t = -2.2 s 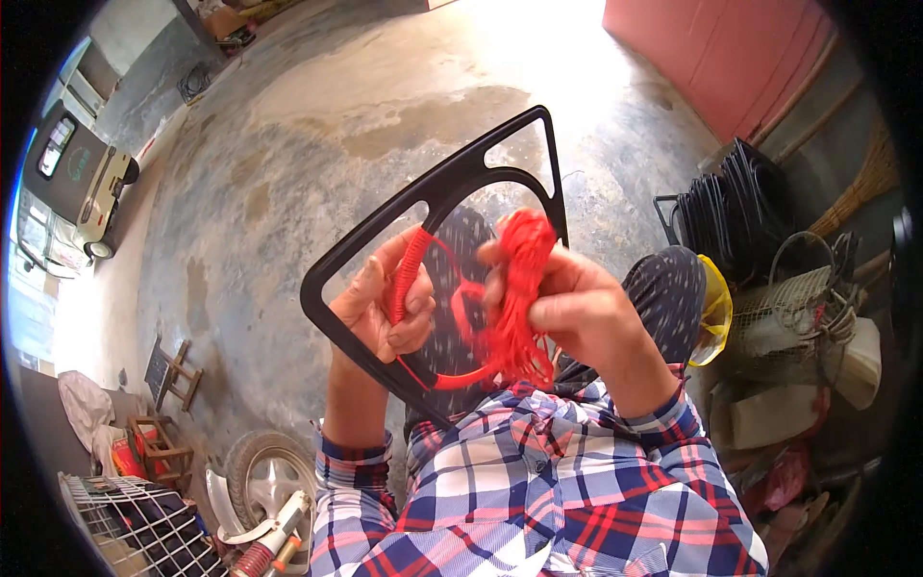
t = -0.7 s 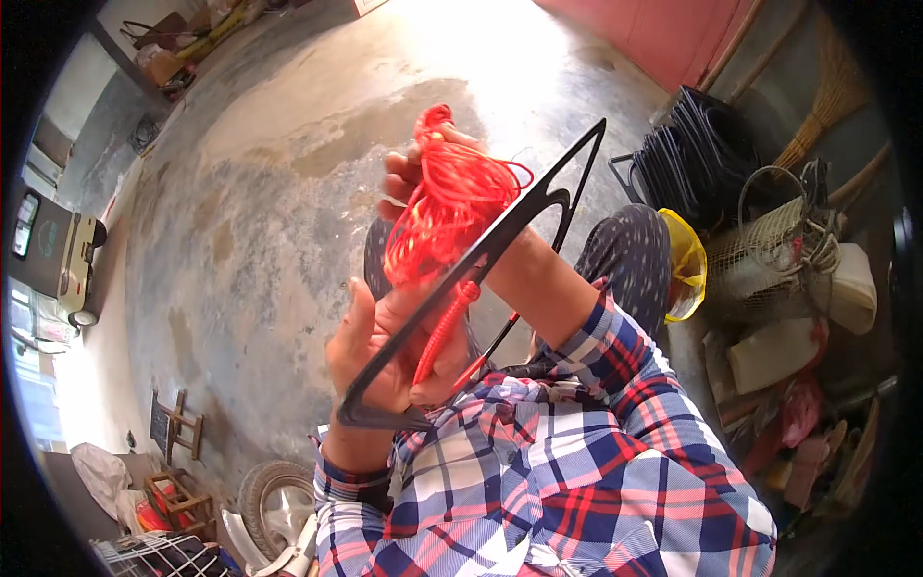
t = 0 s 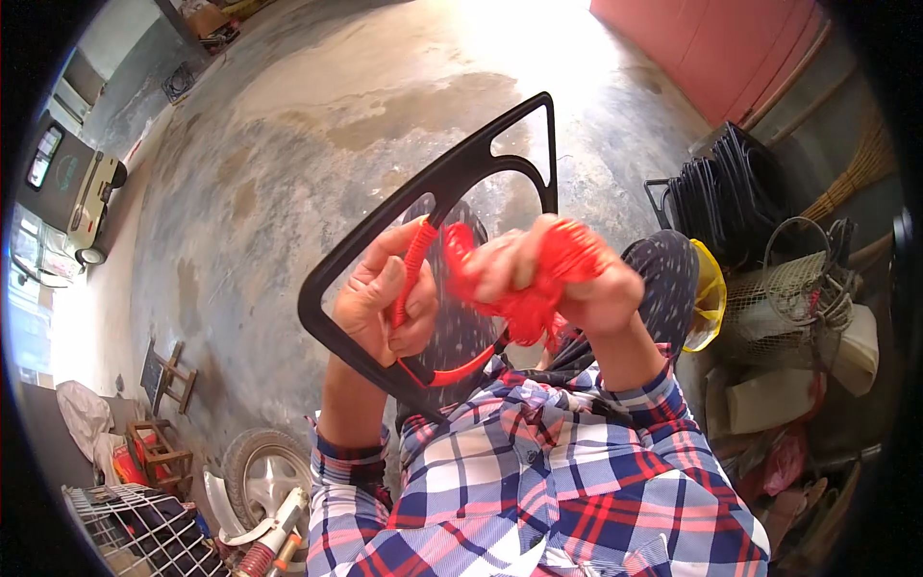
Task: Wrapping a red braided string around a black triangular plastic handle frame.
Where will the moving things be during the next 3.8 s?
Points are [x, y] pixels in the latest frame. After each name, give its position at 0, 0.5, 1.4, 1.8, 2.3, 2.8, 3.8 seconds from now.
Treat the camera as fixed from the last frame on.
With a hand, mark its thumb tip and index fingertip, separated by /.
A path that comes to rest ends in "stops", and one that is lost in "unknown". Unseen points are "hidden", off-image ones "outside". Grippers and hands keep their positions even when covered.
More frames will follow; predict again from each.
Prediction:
black plastic handle frame: [453, 176] [447, 178] [472, 173] [493, 178] [559, 223] [478, 175] [449, 175]
bundle of red braided string: [545, 274] [548, 261] [469, 318] [452, 273] [484, 245] [604, 257] [483, 283]
left hand: [375, 256]/[419, 218] [391, 264]/[415, 209] [362, 241]/[430, 213] [418, 257]/[461, 229] [400, 262]/[466, 251] [390, 265]/[438, 221] [358, 249]/[417, 217]
right hand: [576, 286]/[526, 280] [584, 222]/[522, 224] [491, 333]/[454, 267] [497, 255]/[482, 243] [551, 193]/[512, 196] [643, 209]/[600, 203] [510, 278]/[478, 246]

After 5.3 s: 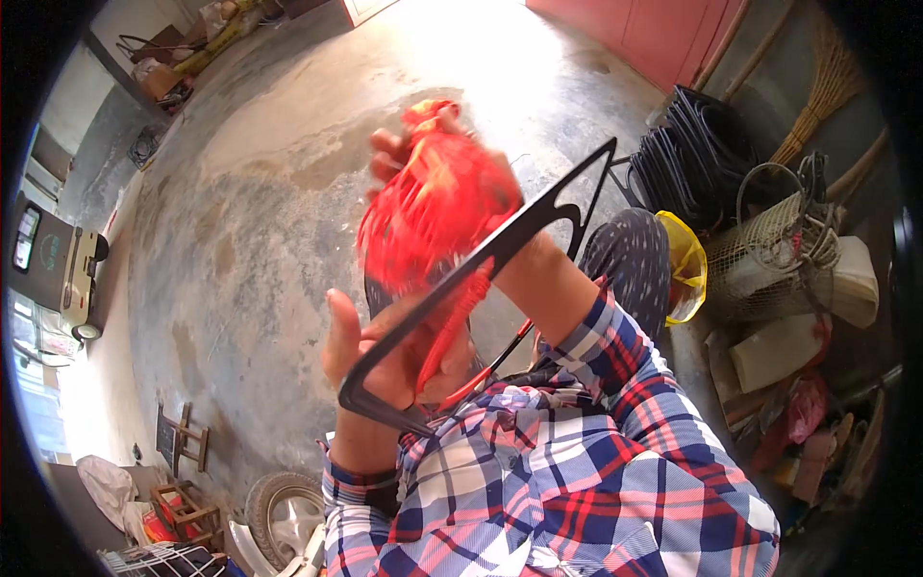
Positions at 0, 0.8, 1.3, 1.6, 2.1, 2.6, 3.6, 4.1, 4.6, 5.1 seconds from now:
black plastic handle frame: [516, 234] [388, 201] [343, 214] [365, 205] [383, 201] [382, 202] [390, 208] [386, 207] [404, 209] [394, 203]
bundle of red braided string: [433, 199] [438, 272] [515, 276] [421, 287] [412, 285] [420, 279] [428, 281] [439, 281] [452, 252] [448, 292]
left hand: [316, 296]/[451, 258] [289, 300]/[361, 248] [308, 303]/[330, 248] [331, 298]/[344, 248] [344, 299]/[356, 252] [342, 272]/[361, 242] [340, 270]/[368, 252] [348, 289]/[363, 250] [359, 290]/[377, 253] [318, 272]/[376, 250]
right hand: [451, 113]/[412, 127] [466, 228]/[414, 222] [523, 224]/[480, 241] [399, 259]/[390, 252] [373, 265]/[383, 270] [378, 268]/[387, 273] [387, 273]/[393, 278] [403, 273]/[411, 279] [416, 251]/[427, 252] [464, 305]/[419, 245]

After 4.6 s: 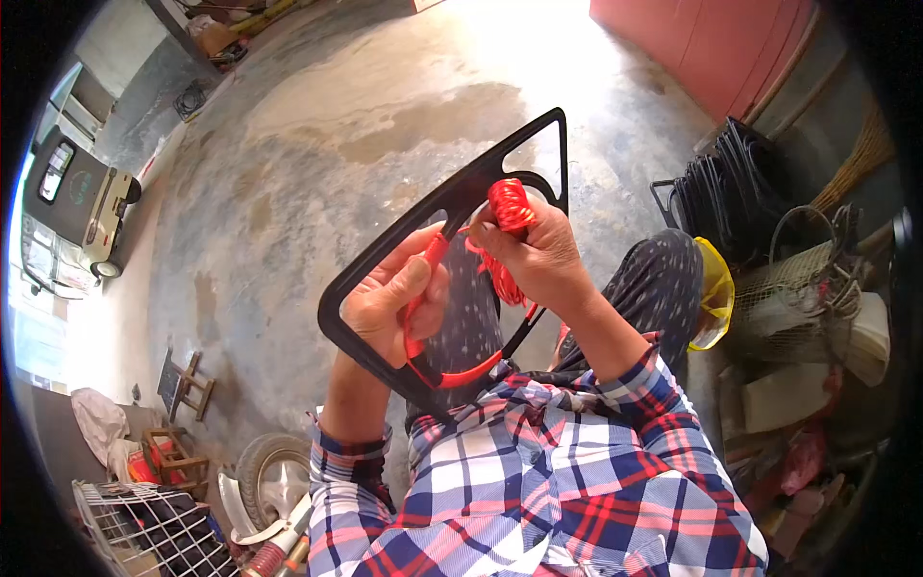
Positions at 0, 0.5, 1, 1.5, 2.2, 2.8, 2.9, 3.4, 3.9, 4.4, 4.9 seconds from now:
black plastic handle frame: [470, 188] [462, 180] [505, 186] [561, 245] [446, 180] [418, 186] [414, 182] [489, 181] [565, 242] [486, 192] [435, 186]
bundle of red braided string: [508, 238] [504, 274] [460, 276] [483, 303] [614, 277] [526, 341] [532, 308] [445, 260] [485, 313] [588, 279] [567, 288]
left hand: [414, 258]/[435, 226] [373, 234]/[435, 223] [441, 252]/[472, 223] [424, 269]/[469, 256] [381, 254]/[414, 223] [366, 247]/[387, 216] [364, 247]/[392, 221] [373, 236]/[437, 217] [421, 250]/[477, 242] [375, 250]/[445, 236] [379, 259]/[403, 216]
right hand: [473, 231]/[483, 235] [518, 289]/[482, 223] [474, 255]/[479, 234] [499, 234]/[452, 247] [657, 214]/[611, 249] [541, 270]/[509, 312] [535, 249]/[506, 279] [446, 266]/[458, 234] [492, 236]/[456, 234] [615, 229]/[577, 230] [598, 236]/[563, 257]

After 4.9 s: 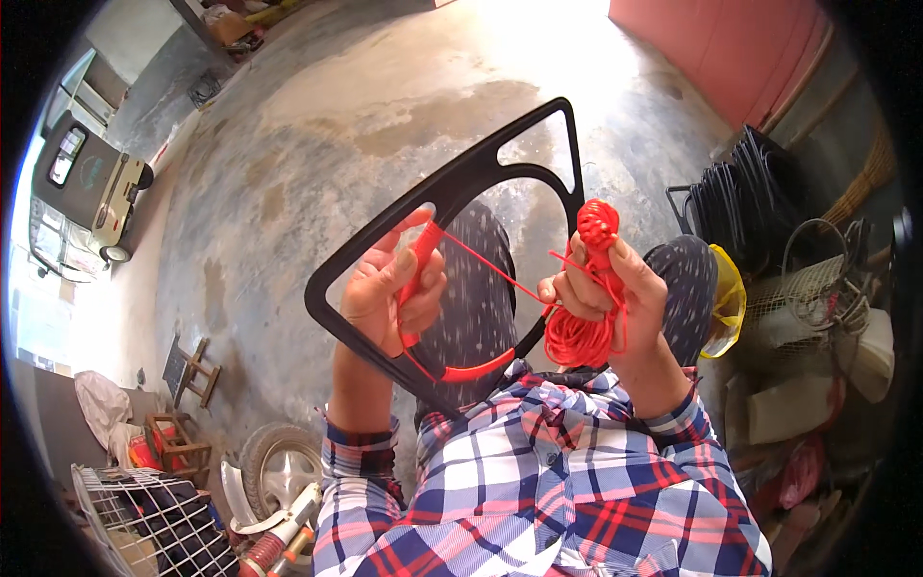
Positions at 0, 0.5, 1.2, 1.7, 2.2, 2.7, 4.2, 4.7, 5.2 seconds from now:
black plastic handle frame: [461, 179] [492, 177] [599, 260] [527, 198] [468, 181] [439, 177] [509, 183] [474, 180] [545, 194]
bundle of red braided string: [591, 288] [478, 298] [518, 319] [605, 278] [583, 309] [518, 272] [603, 278] [572, 265] [547, 224]
left hand: [402, 250]/[426, 208] [362, 225]/[453, 213] [463, 257]/[519, 239] [387, 235]/[479, 231] [411, 255]/[430, 207] [373, 244]/[414, 214] [441, 266]/[468, 218] [415, 253]/[441, 218] [486, 300]/[502, 241]
right hand: [624, 237]/[588, 256] [508, 314]/[490, 261] [530, 228]/[483, 233] [646, 214]/[609, 233] [615, 258]/[555, 274] [532, 260]/[500, 240] [644, 226]/[580, 221] [594, 203]/[564, 218] [580, 194]/[554, 188]

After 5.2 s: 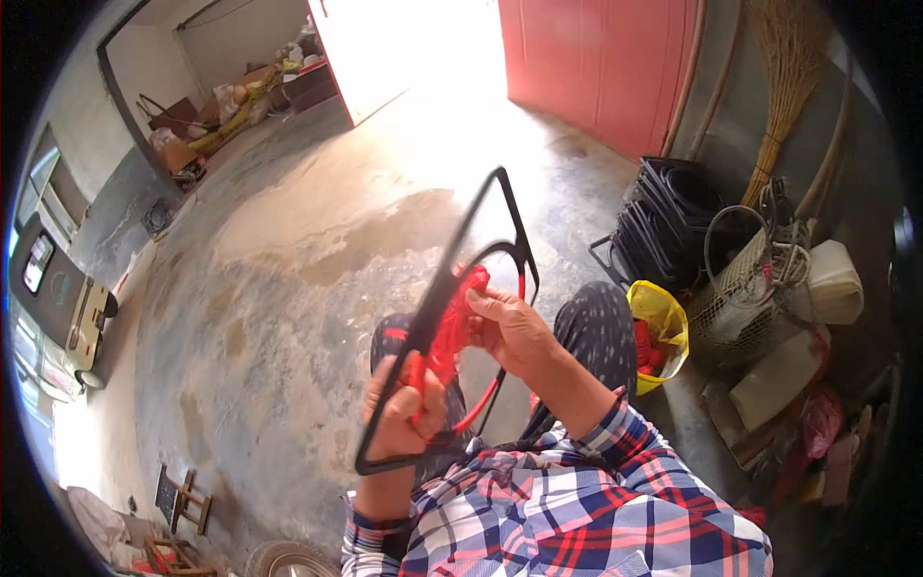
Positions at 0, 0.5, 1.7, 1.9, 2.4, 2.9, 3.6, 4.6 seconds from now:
black plastic handle frame: [436, 303] [474, 336] [400, 359] [393, 353] [385, 355] [399, 359] [401, 354] [391, 353]
bundle of red braided string: [453, 323] [465, 267] [412, 319] [404, 318] [429, 280] [469, 279] [443, 324] [461, 335]
left hand: [408, 394]/[412, 347] [454, 411]/[459, 374] [401, 414]/[403, 389] [392, 409]/[400, 391] [384, 416]/[375, 383] [395, 419]/[391, 385] [396, 409]/[397, 379] [388, 412]/[385, 382]
right hand: [473, 292]/[453, 292] [544, 251]/[532, 244] [424, 328]/[428, 305] [427, 343]/[397, 313] [445, 272]/[434, 262] [495, 268]/[473, 268] [452, 322]/[448, 306] [454, 317]/[444, 321]

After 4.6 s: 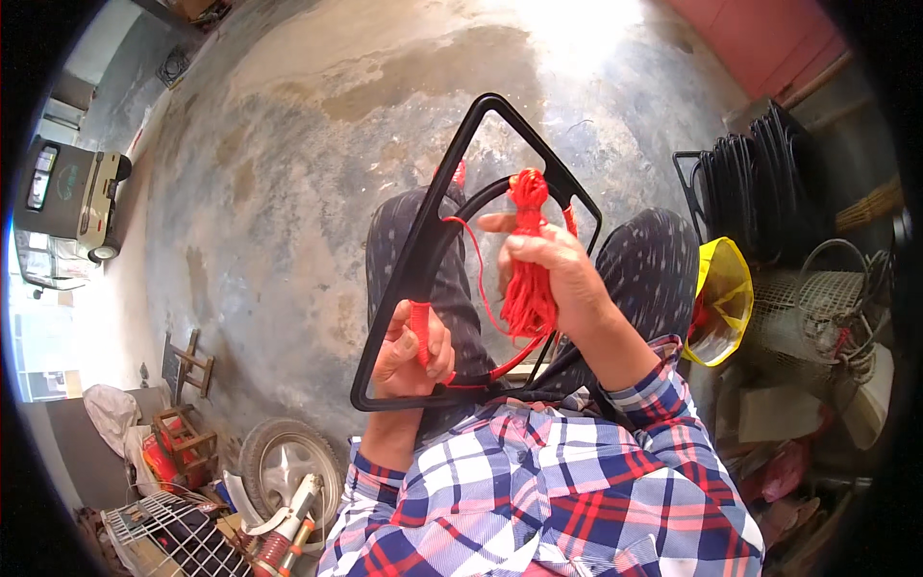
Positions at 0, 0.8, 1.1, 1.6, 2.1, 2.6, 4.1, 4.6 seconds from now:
black plastic handle frame: [424, 257] [421, 259] [420, 277] [409, 296] [380, 314] [404, 332] [397, 331] [393, 330]
bundle of red braided string: [528, 257] [487, 277] [483, 286] [495, 277] [484, 283] [468, 252] [619, 269] [562, 269]
left hand: [407, 338]/[409, 300] [372, 308]/[432, 266] [415, 271]/[442, 253] [410, 257]/[418, 242] [379, 262]/[387, 256] [408, 284]/[415, 273] [389, 288]/[391, 273] [383, 278]/[391, 281]
right hand: [526, 230]/[507, 227] [466, 283]/[468, 281] [459, 296]/[466, 300] [474, 288]/[476, 284] [463, 292]/[465, 290] [461, 250]/[452, 237] [670, 239]/[611, 261] [555, 283]/[559, 270]

